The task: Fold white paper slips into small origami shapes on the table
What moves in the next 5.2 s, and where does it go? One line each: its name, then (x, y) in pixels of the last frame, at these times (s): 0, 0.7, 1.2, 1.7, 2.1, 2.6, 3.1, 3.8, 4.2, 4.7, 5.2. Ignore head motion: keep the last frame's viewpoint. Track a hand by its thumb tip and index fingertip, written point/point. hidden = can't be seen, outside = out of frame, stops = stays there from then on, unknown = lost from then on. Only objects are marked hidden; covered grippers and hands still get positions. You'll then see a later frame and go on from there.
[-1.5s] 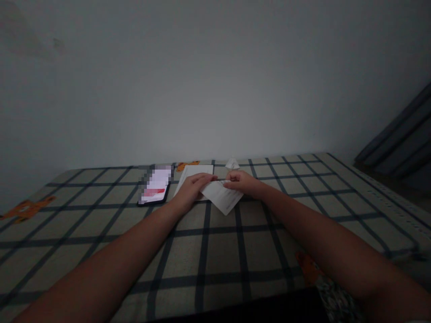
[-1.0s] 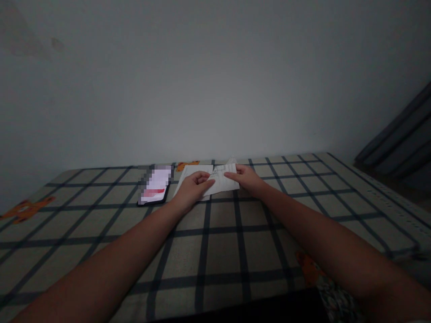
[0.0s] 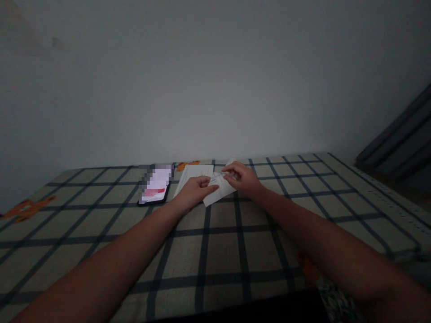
white paper slip with printed text: (220, 187) (216, 189) (215, 190) (214, 190) (216, 190) (216, 190) (216, 191) (220, 198) stops
left hand: (218, 186)/(220, 187) (213, 179)/(217, 183) (213, 178)/(217, 180) (214, 180)/(216, 183) (217, 182)/(217, 186) (217, 182)/(219, 183) (218, 184)/(220, 185) (222, 189)/(222, 192) (223, 191)/(224, 193) (223, 192)/(224, 195) (223, 193)/(222, 197)
right hand: (227, 178)/(223, 173) (225, 189)/(219, 186) (224, 190)/(217, 186) (221, 190)/(215, 185) (220, 184)/(221, 184) (221, 189)/(227, 192) (220, 192)/(228, 192) (221, 183)/(222, 185) stops

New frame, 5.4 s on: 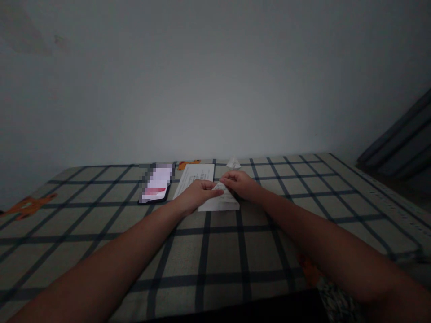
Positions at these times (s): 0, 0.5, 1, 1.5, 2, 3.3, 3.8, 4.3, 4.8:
white paper slip with printed text: (222, 199) (219, 191) (217, 192) (214, 188) (216, 190) (215, 189) (219, 183) stops
left hand: (224, 191)/(224, 195) (219, 183)/(219, 182) (215, 179)/(216, 180) (211, 176)/(214, 175) (212, 177)/(214, 178) (212, 176)/(214, 175) (216, 181)/(218, 181) (216, 183)/(218, 184) (218, 184)/(218, 185)
right hand: (222, 180)/(224, 186) (222, 181)/(221, 183) (220, 183)/(225, 183) (219, 193)/(215, 173) (223, 179)/(221, 185) (223, 182)/(215, 176) (223, 178)/(222, 179) (224, 180)/(225, 184) (223, 181)/(225, 184)

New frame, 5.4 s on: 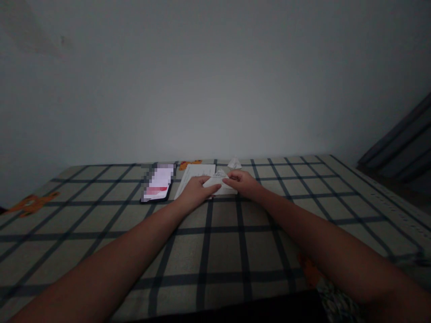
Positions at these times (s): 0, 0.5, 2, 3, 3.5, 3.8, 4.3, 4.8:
left hand: (220, 185)/(220, 185) (222, 188)/(220, 190) (220, 186)/(220, 185) (216, 180)/(216, 178) (215, 179)/(215, 176) (217, 182)/(216, 179) (216, 180)/(217, 179) (219, 184)/(219, 182)
right hand: (225, 181)/(225, 184) (225, 178)/(227, 181) (225, 178)/(225, 180) (226, 177)/(224, 178) (227, 176)/(224, 177) (226, 177)/(224, 178) (227, 176)/(223, 174) (229, 173)/(226, 169)

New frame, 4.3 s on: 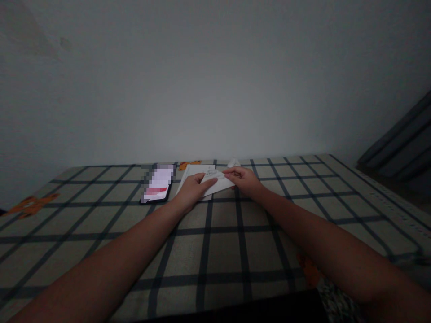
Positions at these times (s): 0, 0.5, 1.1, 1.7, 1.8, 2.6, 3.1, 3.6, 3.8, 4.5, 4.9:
left hand: (216, 180)/(216, 179) (218, 184)/(219, 182) (215, 179)/(215, 176) (218, 184)/(219, 181) (218, 183)/(218, 180) (215, 179)/(215, 175) (216, 181)/(217, 177) (215, 181)/(216, 176) (215, 182)/(216, 181) (216, 180)/(211, 190) (214, 178)/(216, 178)
right hand: (226, 176)/(223, 174) (228, 173)/(225, 170) (222, 185)/(225, 187) (225, 178)/(225, 175) (225, 178)/(224, 173) (227, 177)/(220, 172) (226, 180)/(224, 178) (225, 183)/(223, 183) (224, 185)/(223, 185) (224, 186)/(223, 184) (225, 179)/(225, 172)

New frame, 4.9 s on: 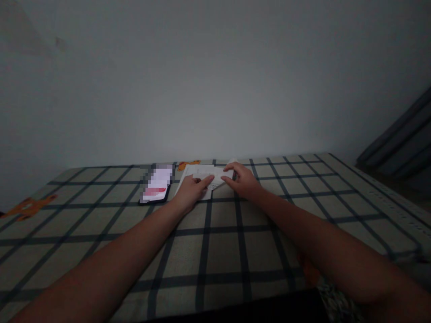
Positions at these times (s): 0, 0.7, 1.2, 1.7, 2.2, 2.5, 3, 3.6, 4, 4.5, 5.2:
white paper slip with printed text: (215, 176) (214, 175) (215, 175) (214, 172) (215, 170) (215, 170) (216, 168) (219, 168) stops
left hand: (213, 178)/(215, 178) (211, 175)/(213, 174) (211, 174)/(213, 173) (209, 173)/(212, 171) (207, 171)/(210, 169) (206, 171)/(210, 169) unknown
right hand: (224, 179)/(224, 172) (225, 175)/(227, 182) (226, 174)/(227, 180) (227, 171)/(229, 177) (229, 170)/(230, 175) (229, 169)/(230, 174) (232, 165)/(232, 171) (234, 166)/(231, 165) (234, 170)/(229, 167) (233, 169)/(230, 169) (233, 165)/(231, 167)

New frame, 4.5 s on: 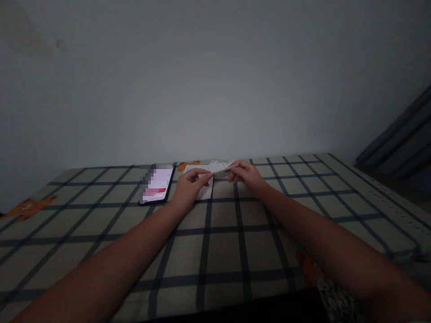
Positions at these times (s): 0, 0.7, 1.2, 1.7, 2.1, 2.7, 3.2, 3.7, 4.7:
white paper slip with printed text: (219, 168) (220, 168) (219, 176) (219, 185) (217, 180) (217, 179) (218, 182) (219, 184) (215, 180)
left hand: (211, 176)/(210, 174) (211, 174)/(213, 171) (217, 180)/(215, 170) (219, 186)/(218, 186) (217, 181)/(217, 178) (215, 179)/(216, 182) (218, 182)/(217, 187) (218, 183)/(213, 193) (217, 181)/(214, 185)
right hand: (233, 169)/(230, 169) (233, 165)/(231, 167) (230, 171)/(226, 169) (227, 175)/(224, 170) (225, 176)/(225, 173) (223, 176)/(221, 177) (223, 179)/(221, 180) (223, 179)/(221, 181) (221, 182)/(221, 187)

